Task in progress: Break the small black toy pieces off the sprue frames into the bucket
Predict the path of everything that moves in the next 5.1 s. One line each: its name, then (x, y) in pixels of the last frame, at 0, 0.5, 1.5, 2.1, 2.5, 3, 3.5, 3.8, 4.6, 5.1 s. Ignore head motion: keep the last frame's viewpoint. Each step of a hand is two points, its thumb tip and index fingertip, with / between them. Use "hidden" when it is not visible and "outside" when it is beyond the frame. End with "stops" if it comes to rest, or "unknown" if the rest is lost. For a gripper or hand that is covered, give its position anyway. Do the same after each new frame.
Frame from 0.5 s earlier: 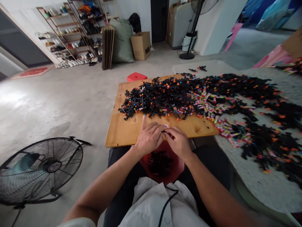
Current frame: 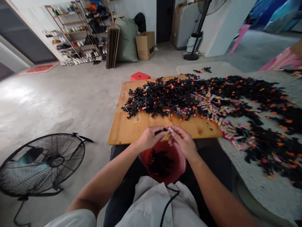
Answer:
black toy gun piece: (160, 131) (161, 132) (161, 140) hidden hidden hidden hidden hidden hidden hidden
small pink and white tube: (170, 130) (169, 131) (168, 140) hidden hidden hidden hidden hidden hidden hidden
black toy gun piece: hidden hidden hidden hidden hidden hidden (168, 116) (168, 121) (167, 127) (171, 131)
small pink and white tube: hidden hidden hidden hidden hidden hidden (185, 124) (187, 123) (175, 127) (175, 131)
left hand: (166, 132)/(167, 135) (166, 134)/(166, 139) (168, 142)/(162, 146) (154, 117)/(155, 118) (158, 118)/(157, 116) (151, 126)/(154, 116) (175, 123)/(170, 118) (172, 128)/(172, 120) (170, 129)/(173, 131) (171, 134)/(172, 135)
right hand: (172, 133)/(169, 127) (171, 134)/(167, 129) (170, 141)/(166, 140) (176, 129)/(175, 133) (186, 116)/(189, 111) (190, 118)/(189, 116) (183, 125)/(184, 121) (185, 124)/(185, 123) (174, 128)/(173, 127) (174, 132)/(171, 129)

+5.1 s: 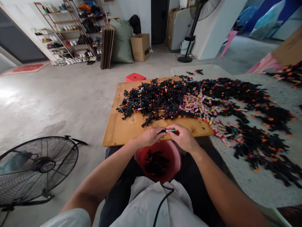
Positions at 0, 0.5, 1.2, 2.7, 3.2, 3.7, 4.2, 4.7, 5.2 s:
black toy gun piece: hidden hidden hidden hidden (169, 116) (165, 119) (164, 122) (162, 130) hidden
small pink and white tube: hidden hidden hidden hidden (181, 123) (176, 124) (174, 127) (174, 138) hidden
left hand: (166, 134)/(166, 134) (166, 138)/(164, 140) (162, 124)/(164, 121) (181, 121)/(184, 119) (169, 113)/(168, 113) (165, 117)/(164, 117) (165, 120)/(163, 120) (174, 135)/(173, 133) (160, 128)/(163, 129)
right hand: (168, 131)/(165, 129) (166, 135)/(165, 135) (198, 117)/(197, 115) (189, 124)/(189, 123) (182, 124)/(180, 124) (178, 125)/(176, 124) (175, 130)/(173, 128) (177, 140)/(174, 138) (178, 148)/(176, 149)

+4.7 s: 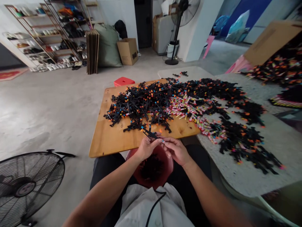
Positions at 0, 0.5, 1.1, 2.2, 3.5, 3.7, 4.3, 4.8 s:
black toy gun piece: hidden hidden (169, 125) (160, 130) (161, 135) stops
left hand: (162, 139)/(162, 137) (149, 133)/(152, 133) (168, 125)/(171, 125) (165, 131)/(167, 128) (168, 138)/(168, 132) (165, 136)/(167, 135) (166, 136)/(168, 136) (167, 137)/(169, 137)
right hand: (165, 143)/(163, 142) (168, 151)/(167, 152) (182, 121)/(181, 118) (172, 132)/(171, 136) (172, 130)/(169, 133) (172, 132)/(168, 135) (173, 131)/(170, 134) (173, 130)/(171, 134)

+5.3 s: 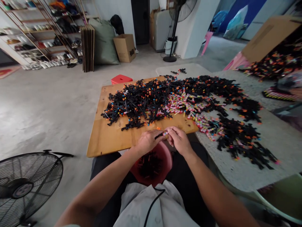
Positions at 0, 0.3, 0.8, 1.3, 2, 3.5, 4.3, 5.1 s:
black toy gun piece: (159, 135) (157, 145) hidden hidden hidden hidden hidden hidden
small pink and white tube: (166, 133) (163, 142) hidden hidden hidden hidden hidden hidden
black toy gun piece: hidden hidden hidden (156, 109) (150, 122) (150, 127) hidden hidden
small pink and white tube: hidden hidden hidden hidden (158, 127) (153, 133) hidden hidden
left hand: (165, 138)/(166, 133) (161, 143)/(162, 145) (167, 119)/(171, 115) (163, 109)/(161, 110) (152, 111)/(152, 121) (150, 118)/(152, 127) (162, 121)/(161, 116) (152, 113)/(154, 117)
right hand: (168, 128)/(165, 132) (164, 135)/(162, 141) (177, 113)/(175, 109) (179, 115)/(178, 114) (160, 128)/(162, 127) (157, 139)/(151, 135) (167, 112)/(167, 110) (165, 124)/(164, 124)

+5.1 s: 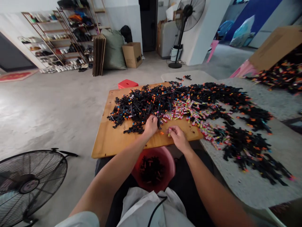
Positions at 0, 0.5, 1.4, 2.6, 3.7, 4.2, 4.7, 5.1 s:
black toy gun piece: (158, 121) (157, 126) (158, 127) (155, 129) (155, 133) hidden hidden hidden
small pink and white tube: (170, 132) (163, 132) (162, 134) (162, 135) (158, 140) (157, 172) hidden hidden
left hand: (156, 118)/(159, 121) (153, 120)/(155, 123) (155, 119)/(156, 123) (149, 121)/(151, 127) (150, 126)/(151, 130) (154, 125)/(152, 125) (154, 126)/(152, 122) (157, 135)/(157, 129)
right hand: (169, 129)/(168, 129) (163, 133)/(162, 131) (163, 135)/(163, 134) (162, 137)/(163, 133) (159, 144)/(158, 139) (160, 150)/(159, 152) (158, 123)/(160, 124) (160, 124)/(162, 124)

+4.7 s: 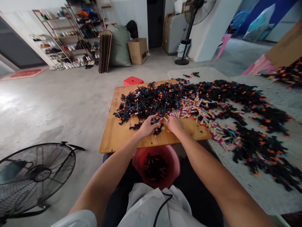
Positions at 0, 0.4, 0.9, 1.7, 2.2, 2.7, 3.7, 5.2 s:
black toy gun piece: (155, 120) (158, 127) (161, 129) (161, 133) hidden hidden hidden hidden
small pink and white tube: (166, 119) (171, 120) (168, 127) (167, 133) hidden hidden hidden hidden
black toy gun piece: hidden hidden hidden hidden (160, 127) (161, 128) (162, 131) (164, 137)
small pink and white tube: hidden hidden hidden hidden hidden (169, 116) (170, 129) (169, 137)
left hand: (160, 125)/(158, 120) (164, 133)/(164, 127) (167, 132)/(167, 133) (165, 137)/(166, 137) (162, 132)/(160, 132) (163, 130)/(161, 128) (166, 133)/(166, 134) (169, 142)/(167, 141)
right hand: (164, 121)/(166, 123) (167, 123)/(169, 122) (168, 126)/(167, 125) (168, 133)/(167, 132) (167, 149)/(167, 152) (169, 119)/(169, 120) (169, 129)/(166, 128) (170, 138)/(167, 137)

